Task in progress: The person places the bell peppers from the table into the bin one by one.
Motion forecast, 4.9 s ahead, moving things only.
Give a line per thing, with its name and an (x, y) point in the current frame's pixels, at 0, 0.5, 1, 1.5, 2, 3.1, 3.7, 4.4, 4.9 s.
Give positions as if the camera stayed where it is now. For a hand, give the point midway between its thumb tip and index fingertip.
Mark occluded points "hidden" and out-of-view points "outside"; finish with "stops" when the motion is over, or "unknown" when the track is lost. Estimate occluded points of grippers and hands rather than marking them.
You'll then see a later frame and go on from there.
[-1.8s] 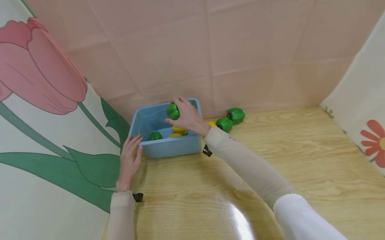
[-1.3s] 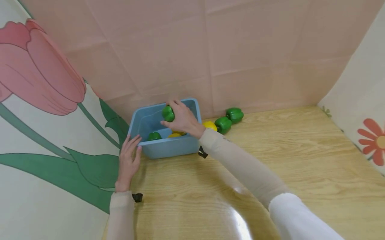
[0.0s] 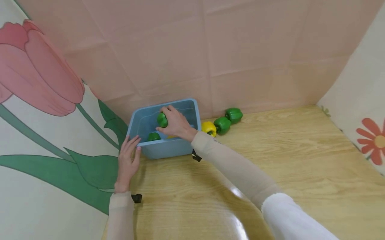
right hand: (165, 121) (165, 123) (164, 122) (165, 123) (167, 122) (172, 121) (176, 121) (185, 120) (191, 119)

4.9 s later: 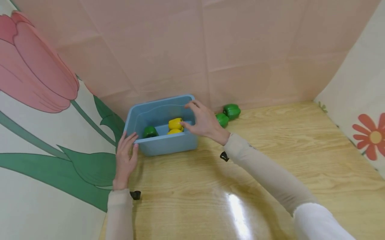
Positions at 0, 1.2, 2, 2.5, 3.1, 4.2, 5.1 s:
right hand: (189, 115) (207, 115) (209, 115) (208, 114) (210, 116) (208, 123) (207, 126)

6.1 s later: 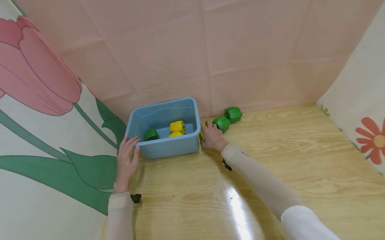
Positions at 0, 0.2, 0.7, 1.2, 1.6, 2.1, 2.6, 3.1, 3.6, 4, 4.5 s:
yellow bell pepper: (202, 134) (203, 134) (203, 133) (204, 131) (206, 128) (207, 126) (208, 122) (208, 119) (208, 117) (209, 114) (209, 111)
right hand: (208, 132) (208, 133) (208, 131) (209, 129) (210, 127) (212, 126) (212, 122) (213, 119) (212, 117) (212, 115) (213, 111)

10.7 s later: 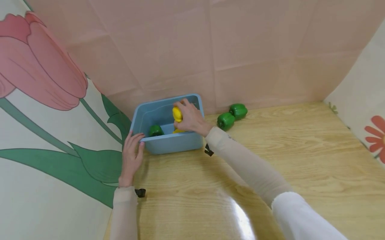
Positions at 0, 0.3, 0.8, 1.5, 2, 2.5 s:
yellow bell pepper: (177, 114) (177, 115) hidden hidden hidden (187, 126)
right hand: (181, 114) (181, 114) (178, 113) (178, 113) (180, 111) (191, 108)

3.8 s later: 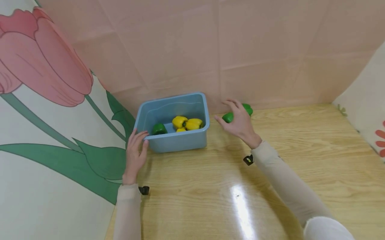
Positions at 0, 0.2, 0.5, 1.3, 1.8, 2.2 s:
right hand: (226, 109) (227, 111) (228, 113) (231, 119) stops

